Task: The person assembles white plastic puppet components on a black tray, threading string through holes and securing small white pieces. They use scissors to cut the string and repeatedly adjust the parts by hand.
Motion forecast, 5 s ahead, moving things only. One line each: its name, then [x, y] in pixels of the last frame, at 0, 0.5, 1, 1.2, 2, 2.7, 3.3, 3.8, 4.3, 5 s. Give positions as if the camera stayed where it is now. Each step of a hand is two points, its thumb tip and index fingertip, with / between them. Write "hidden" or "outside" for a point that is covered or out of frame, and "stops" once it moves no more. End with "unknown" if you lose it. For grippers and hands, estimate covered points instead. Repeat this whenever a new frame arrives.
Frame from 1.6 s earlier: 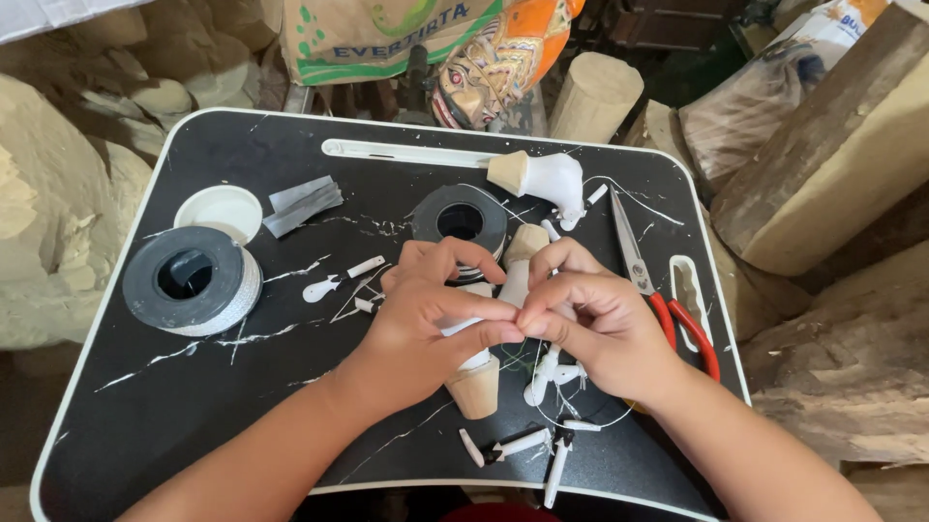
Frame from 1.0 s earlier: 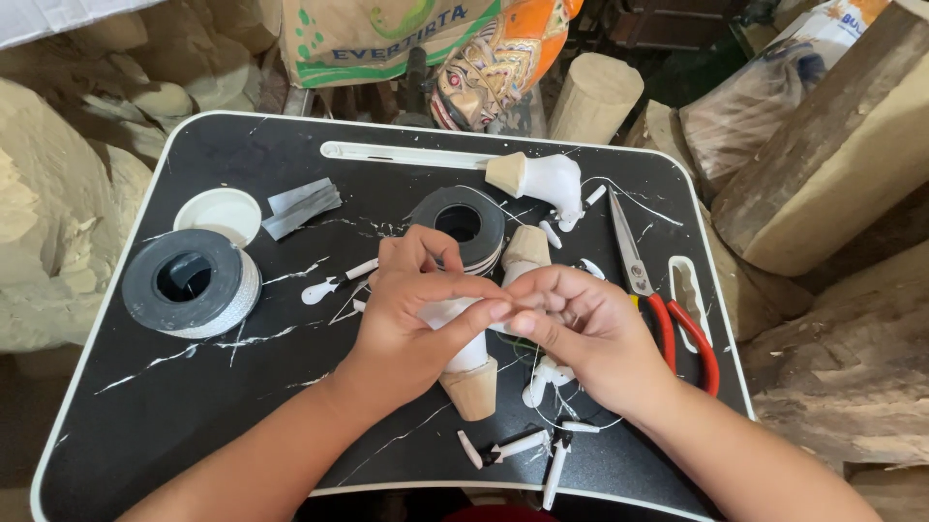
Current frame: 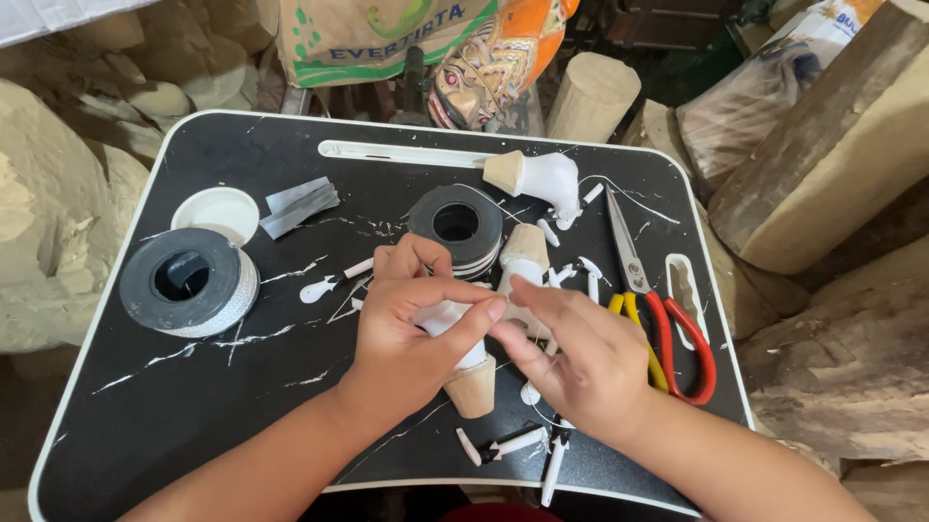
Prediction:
white puppet torso with wooden base: [463, 349] [462, 347] [466, 345] [467, 349] [470, 343] [463, 341] [437, 303] [461, 286] [453, 284] [483, 276]
thin green threading wire with white string: [551, 340] [568, 341] [570, 341] [567, 342] [569, 341] [551, 321] [537, 319] [535, 328] [533, 341] hidden
left hand: [500, 304]/[503, 297] [507, 307]/[507, 299] [503, 312]/[508, 279] [496, 300]/[505, 310] [496, 308]/[499, 320] [489, 345]/[447, 285] [446, 312]/[457, 249] [473, 349]/[473, 220] [464, 311]/[478, 245] [485, 342]/[477, 216]
right hand: [493, 328]/[519, 285] [532, 319]/[519, 302] [535, 315]/[524, 303] [533, 316]/[521, 306] [530, 326]/[516, 311] [518, 334]/[520, 340] [529, 318]/[526, 321] [531, 303]/[525, 307] [540, 338]/[541, 346] [536, 386]/[552, 404]

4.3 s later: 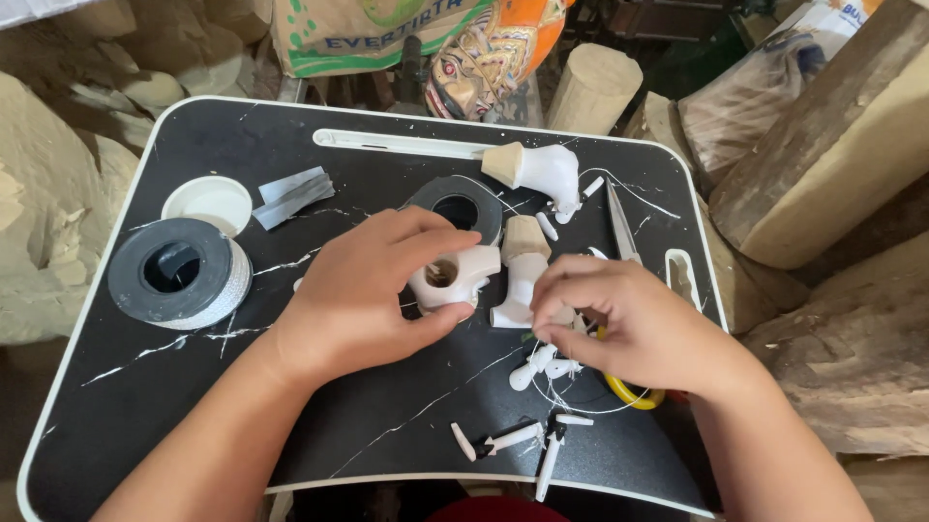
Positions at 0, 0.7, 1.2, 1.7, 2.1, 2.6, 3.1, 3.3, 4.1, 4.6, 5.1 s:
thin green threading wire with white string: [531, 336] hidden hidden hidden hidden hidden hidden hidden [580, 221] [580, 210] [580, 227]
white jointed puppet arm: [531, 367] [520, 380] [504, 339] [541, 291] [517, 309] [521, 318] [529, 322] [547, 318] [561, 246] stops
white puppet arm with black joints: [496, 442] [496, 442] [496, 442] [496, 442] [496, 442] [496, 442] [496, 442] [496, 442] [496, 442] [545, 375] [536, 365]
left hand: [462, 306]/[476, 239] [482, 337]/[475, 209] [425, 292]/[436, 227] [521, 313]/[511, 300] [510, 342]/[519, 289] [507, 325]/[521, 300] [500, 338]/[507, 280] [502, 323]/[508, 284] [515, 412]/[477, 401] [533, 400]/[514, 393] [531, 350]/[561, 348]
right hand: [538, 334]/[540, 342] [534, 382]/[550, 400] [517, 362]/[516, 369] [565, 293]/[556, 289] [526, 335]/[517, 333] [532, 346]/[522, 335] [537, 350]/[531, 337] [578, 316]/[569, 312] [586, 229]/[579, 231] [596, 210]/[595, 211] [597, 223]/[596, 222]

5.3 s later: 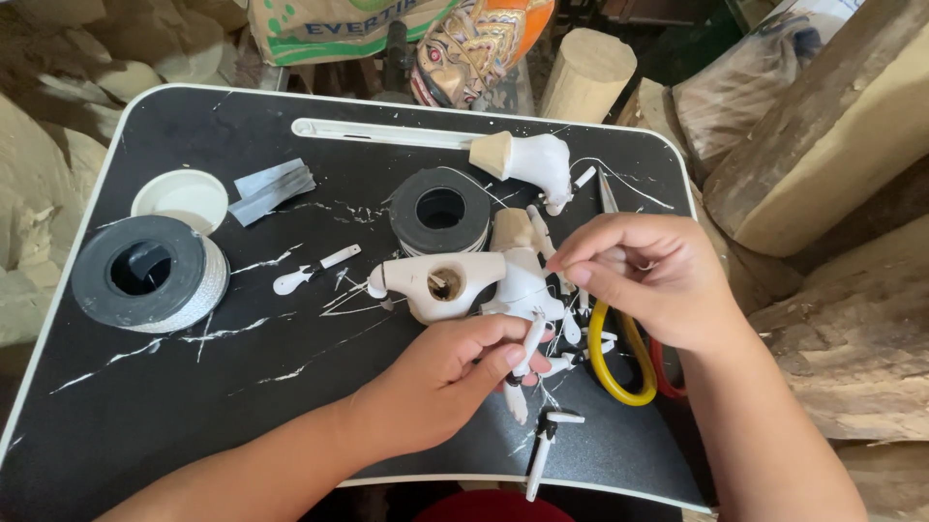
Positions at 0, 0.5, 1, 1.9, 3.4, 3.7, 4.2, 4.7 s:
thin green threading wire with white string: [549, 271] [542, 311] [536, 319] [537, 344] [533, 346] [536, 315] hidden hidden
white puppet arm with black joints: [521, 365] [518, 353] [516, 342] [519, 366] [522, 354] [492, 352] [430, 349] [348, 344]
left hand: [520, 350]/[547, 350] [514, 388]/[530, 358] [505, 351]/[529, 312] [509, 349]/[521, 340] [497, 364]/[488, 365] [500, 412]/[497, 413] [353, 259]/[425, 185] [366, 272]/[394, 196]
right hand: [569, 273]/[563, 272] [550, 318]/[548, 320] [543, 320]/[541, 324] [543, 343]/[547, 347] [543, 342]/[541, 348] [546, 311]/[540, 317] [528, 388]/[531, 394] [465, 380]/[458, 381]

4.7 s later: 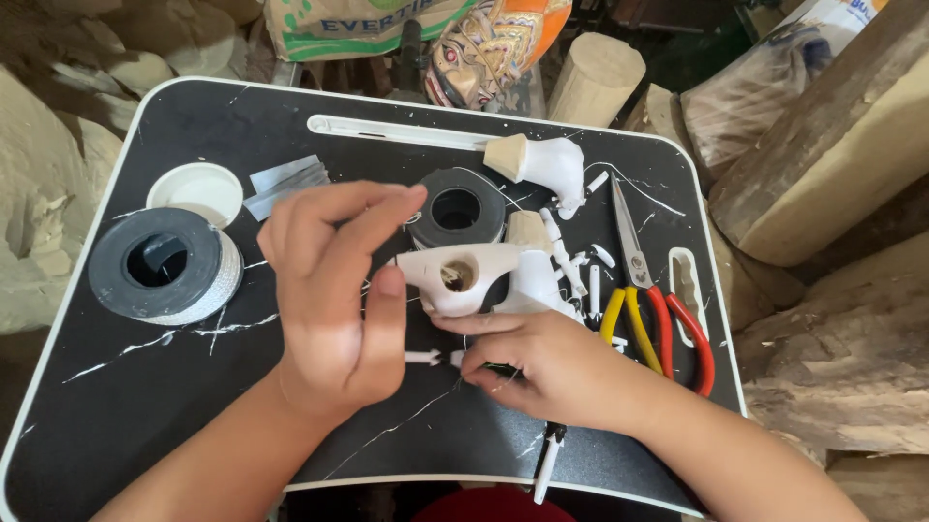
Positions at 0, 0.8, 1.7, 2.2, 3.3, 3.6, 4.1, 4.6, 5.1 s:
thin green threading wire with white string: hidden hidden hidden hidden hidden hidden hidden [526, 330] [537, 282]
white puppet arm with black joints: [550, 457] [550, 457] [546, 386] [546, 407] [515, 377] stops
short white puppet arm with rounded shoulder: [329, 266] [329, 266] [329, 266] [329, 266] [352, 256] [357, 253] [413, 177] [524, 269] [547, 238]
left hand: [390, 270]/[417, 196] [456, 383]/[435, 394] [525, 370]/[548, 345] [550, 410]/[533, 375] [419, 313]/[410, 352] [353, 281]/[334, 241] [425, 171]/[439, 136] [525, 279]/[523, 269] [473, 247]/[477, 216]
right hand: [475, 380]/[468, 381] [553, 303]/[550, 311] [568, 316]/[562, 323] [561, 360]/[553, 364] [502, 303]/[504, 306] [507, 306]/[506, 308] [521, 289]/[516, 292] [533, 330]/[530, 325] [553, 285]/[541, 280]

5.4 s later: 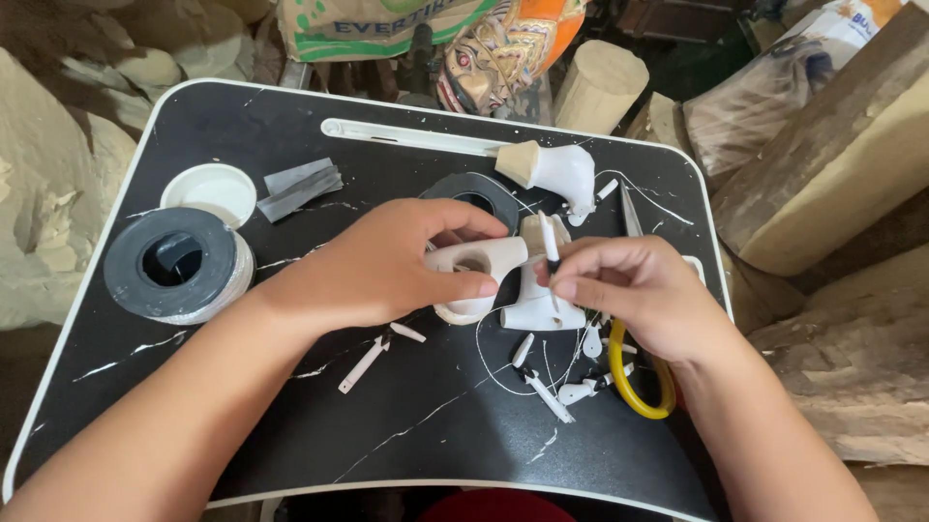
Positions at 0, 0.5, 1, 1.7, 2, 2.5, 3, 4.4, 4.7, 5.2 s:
white puppet torso with wooden base: [473, 273] [503, 283] [494, 281] [480, 277] [469, 288] [470, 292] [480, 281] [492, 299] stops
thin green threading wire with white string: [552, 290] [548, 271] [560, 277] [534, 296] [527, 309] [520, 309] hidden [661, 233] [659, 233] [630, 236]
short white puppet arm with rounded shoulder: [552, 261] [545, 289] [548, 298] [544, 257] [530, 280] [520, 280] [517, 292] [532, 299] stops
left hand: [489, 284]/[507, 246] [498, 311]/[549, 270] [545, 291]/[545, 289] [528, 265]/[546, 230] [513, 263]/[534, 241] [514, 244]/[529, 248] [515, 291]/[534, 255] [515, 316]/[527, 286] [513, 313]/[525, 283] [515, 312]/[538, 291]
right hand: [557, 291]/[548, 291] [558, 270]/[542, 261] [571, 283]/[562, 277] [543, 302]/[534, 297] [535, 316]/[529, 313] [522, 317]/[514, 316] [519, 322]/[516, 320] [545, 314]/[565, 319] [539, 309]/[555, 316] [536, 301]/[546, 307]

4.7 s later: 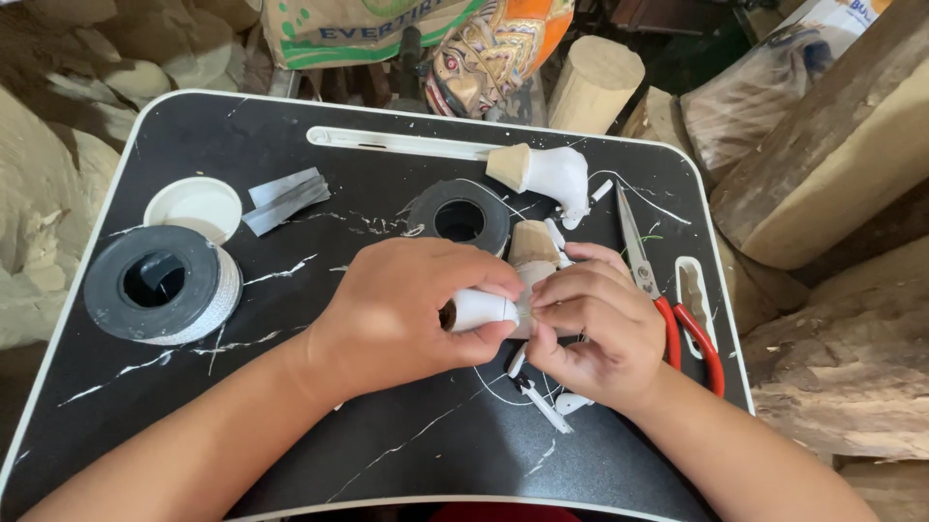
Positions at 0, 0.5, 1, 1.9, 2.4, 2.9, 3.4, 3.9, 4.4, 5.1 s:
thin green threading wire with white string: [649, 239] [619, 243] [618, 242] [581, 288] [563, 310] [582, 319] [576, 312] [573, 310] [575, 312] [575, 317]
left hand: [501, 325]/[513, 293] [503, 324]/[526, 302] [503, 320]/[511, 321] [515, 307]/[519, 325] [514, 295]/[504, 317] [493, 284]/[494, 320] [509, 305]/[507, 283] [503, 304]/[508, 291] stops
right hand: [528, 320]/[545, 326] [524, 313]/[534, 318] [532, 312]/[536, 318] [535, 328]/[546, 338] [532, 323]/[535, 318] [540, 314]/[534, 306] [542, 311]/[540, 309] stops

